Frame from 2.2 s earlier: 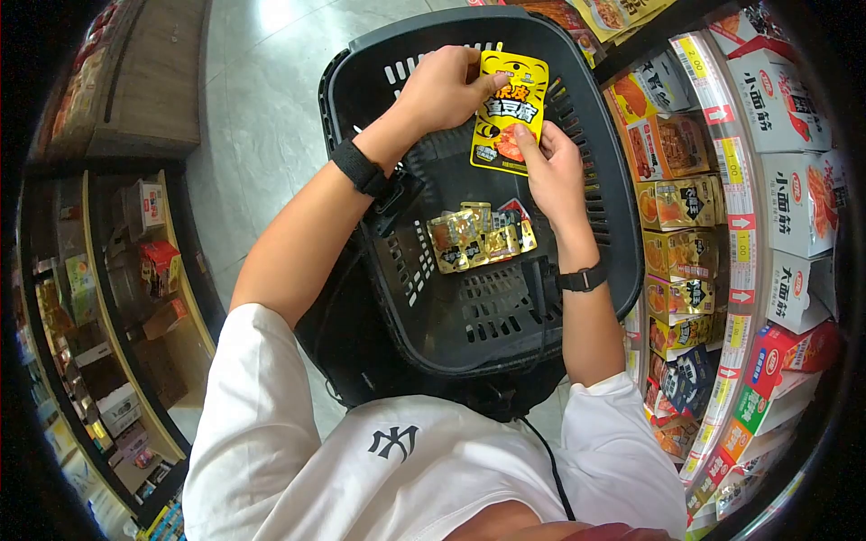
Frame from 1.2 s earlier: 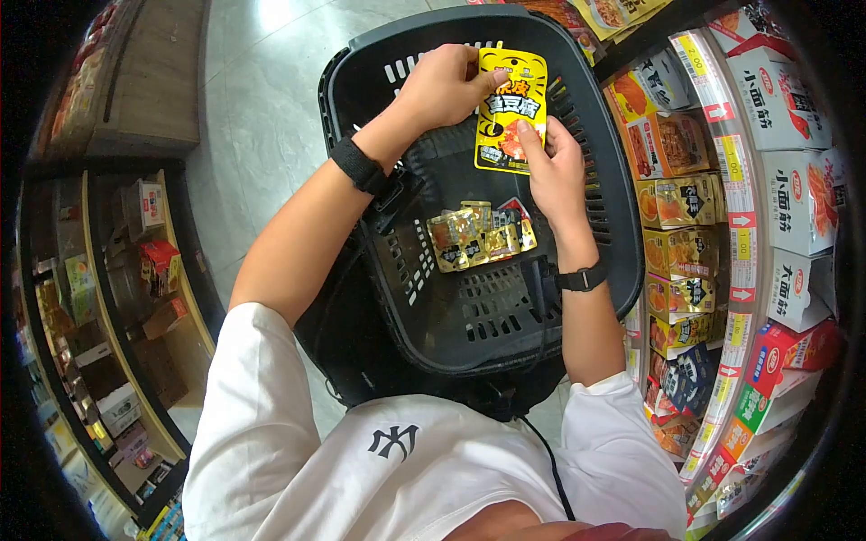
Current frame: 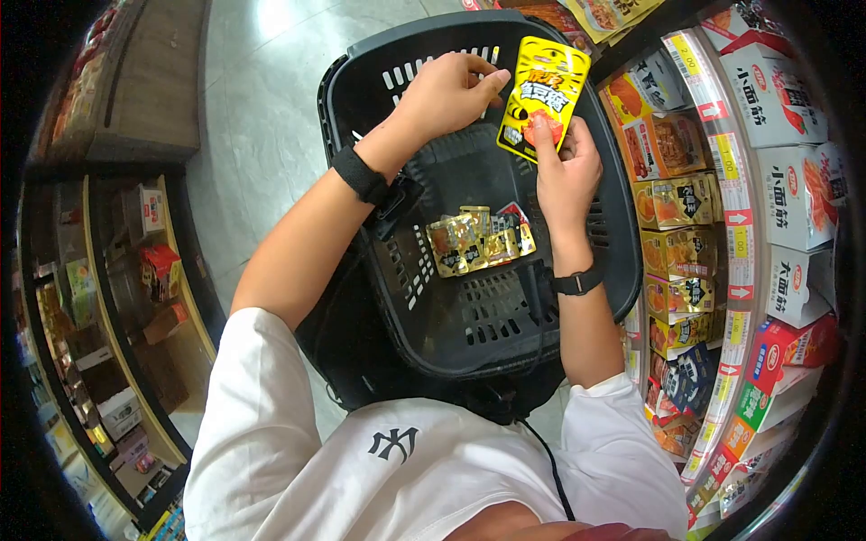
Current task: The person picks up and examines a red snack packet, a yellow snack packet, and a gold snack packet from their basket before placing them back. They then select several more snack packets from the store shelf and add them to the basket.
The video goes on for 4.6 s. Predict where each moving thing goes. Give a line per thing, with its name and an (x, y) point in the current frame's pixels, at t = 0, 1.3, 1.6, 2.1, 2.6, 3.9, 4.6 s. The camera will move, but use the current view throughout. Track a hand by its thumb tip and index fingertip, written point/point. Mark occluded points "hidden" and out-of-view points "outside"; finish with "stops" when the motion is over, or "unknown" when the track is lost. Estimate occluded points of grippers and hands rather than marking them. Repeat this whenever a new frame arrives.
yellow tiger-print snack packet: (543, 99) (511, 102) (525, 103) (599, 122) (690, 345) (677, 338) (682, 339)
left hand: (512, 83)/(493, 87) (495, 103)/(505, 95) (532, 91)/(526, 103) (579, 132)/(588, 94) (564, 221)/(570, 204) (530, 206)/(539, 196) (505, 202)/(493, 188)
right hand: (538, 119)/(541, 123) (540, 129)/(545, 112) (535, 121)/(542, 108) (609, 127)/(597, 126) (700, 351)/(709, 349) (685, 342)/(690, 334) (484, 173)/(487, 172)

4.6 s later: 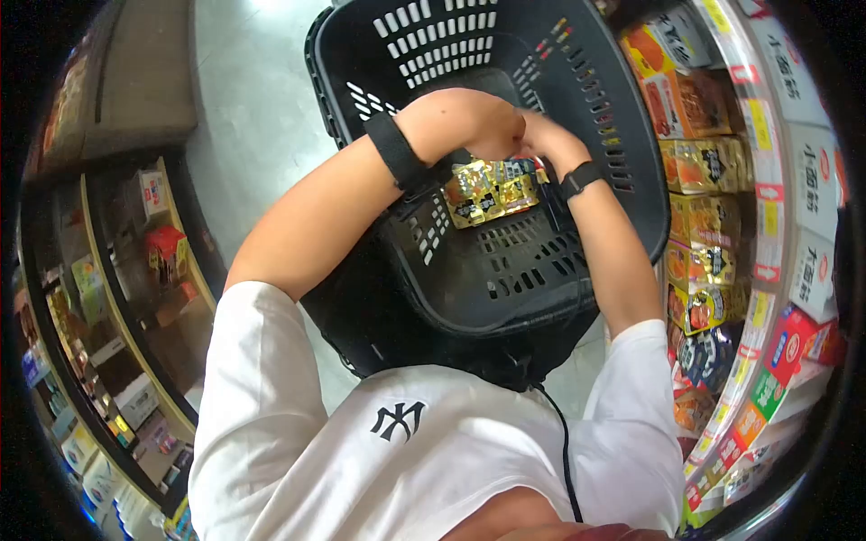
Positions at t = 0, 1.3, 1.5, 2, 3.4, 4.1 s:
gold snack packet with orange picture: (521, 151) hidden hidden hidden (535, 70) (529, 50)
right hand: (495, 125)/(498, 124) (452, 177)/(475, 179) (456, 183)/(471, 170) (474, 194)/(487, 174) (546, 47)/(550, 41) (579, 30)/(576, 27)

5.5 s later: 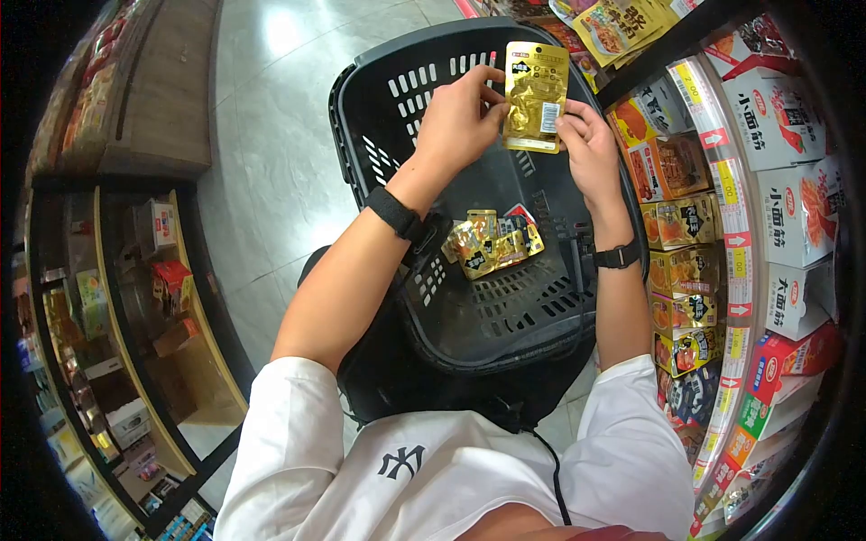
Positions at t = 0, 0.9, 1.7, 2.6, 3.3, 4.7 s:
gold snack packet with orange picture: (534, 97) (534, 99) (567, 126) (558, 124) (561, 124) (590, 132)
left hand: (506, 108)/(498, 81) (506, 111)/(500, 82) (557, 139)/(557, 104) (554, 152)/(544, 98) (555, 146)/(548, 98) (580, 137)/(567, 117)
right hand: (557, 117)/(553, 106) (557, 118)/(553, 106) (544, 130)/(540, 114) (528, 140)/(530, 115) (522, 145)/(525, 128) (496, 189)/(504, 183)

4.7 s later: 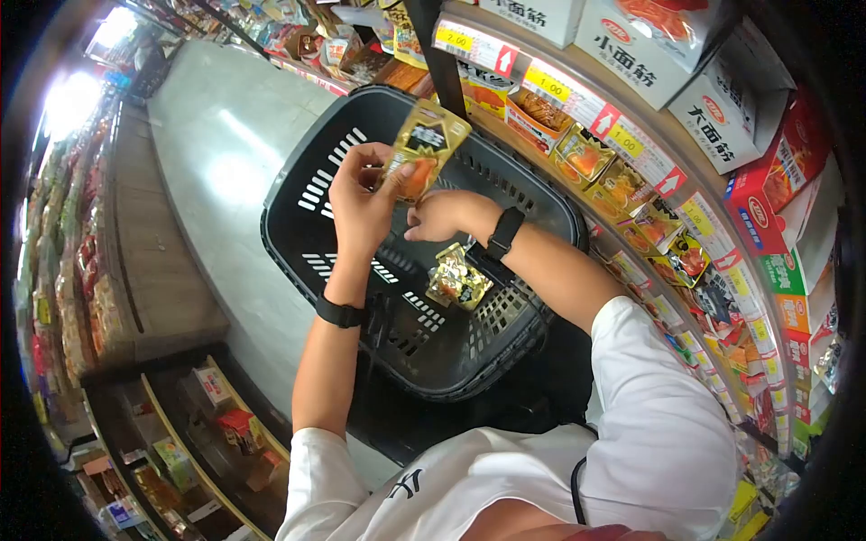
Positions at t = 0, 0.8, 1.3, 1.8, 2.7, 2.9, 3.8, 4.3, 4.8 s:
gold snack packet with orange picture: (425, 150) (558, 137) hidden hidden hidden hidden (583, 152) stops
left hand: (410, 165)/(391, 159) (565, 129)/(565, 105) (557, 140)/(566, 125) (562, 126)/(566, 101) (547, 140)/(547, 118) (409, 175)/(396, 154) (307, 259)/(272, 220) (304, 251)/(269, 219) (297, 253)/(268, 224)
right hand: (407, 239)/(419, 228) (420, 208)/(410, 185) (399, 218)/(395, 201) (396, 229)/(395, 211) (406, 252)/(409, 229) (408, 254)/(411, 242) (413, 203)/(410, 203) (415, 193)/(420, 194) (415, 197)/(418, 196)

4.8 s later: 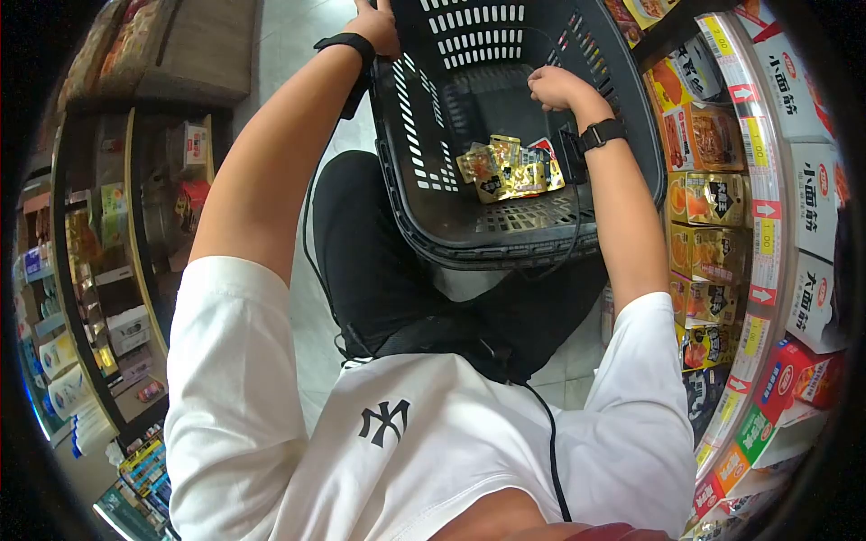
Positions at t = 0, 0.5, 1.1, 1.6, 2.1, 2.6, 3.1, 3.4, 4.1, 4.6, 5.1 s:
left hand: (382, 47)/(374, 4) (388, 49)/outside (385, 45)/outside (386, 45)/outside (389, 47)/outside (385, 43)/outside (389, 47)/outside (388, 47)/outside (384, 40)/outside stops
right hand: (536, 87)/(536, 89) (530, 86)/(532, 88) (525, 87)/(531, 89) (520, 82)/(532, 98) (514, 83)/(532, 103) (512, 84)/(528, 101) stops

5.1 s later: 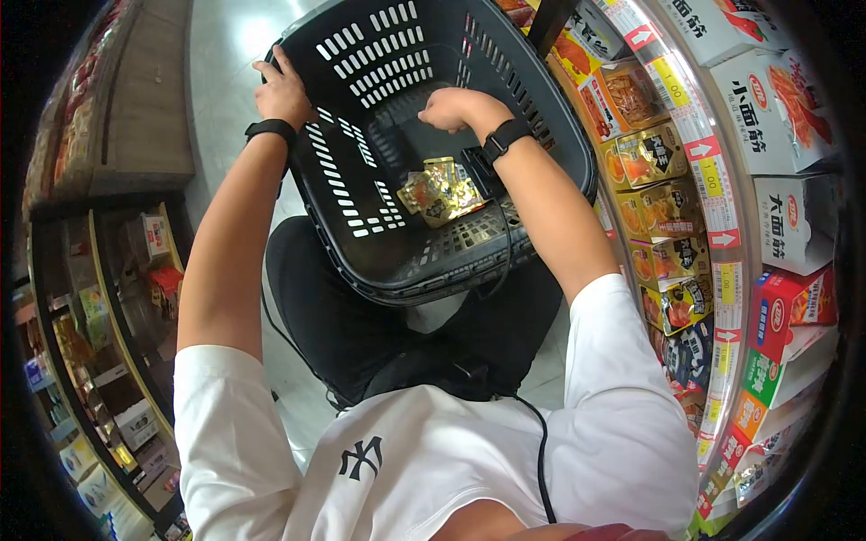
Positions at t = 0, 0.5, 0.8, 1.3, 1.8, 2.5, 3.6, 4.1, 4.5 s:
left hand: (308, 112)/(275, 45) (309, 111)/(276, 46) (308, 111)/(276, 46) (311, 112)/(273, 48) (311, 112)/(275, 47) (315, 104)/(273, 52) (482, 116)/(481, 113) (482, 94)/(485, 90) (457, 64)/(440, 70)
right hand: (418, 114)/(436, 119) (421, 115)/(440, 122) (422, 115)/(440, 121) (421, 113)/(442, 123) (424, 116)/(444, 123) (430, 122)/(445, 122) (479, 187)/(478, 169) (448, 175)/(446, 160) (470, 46)/(475, 46)

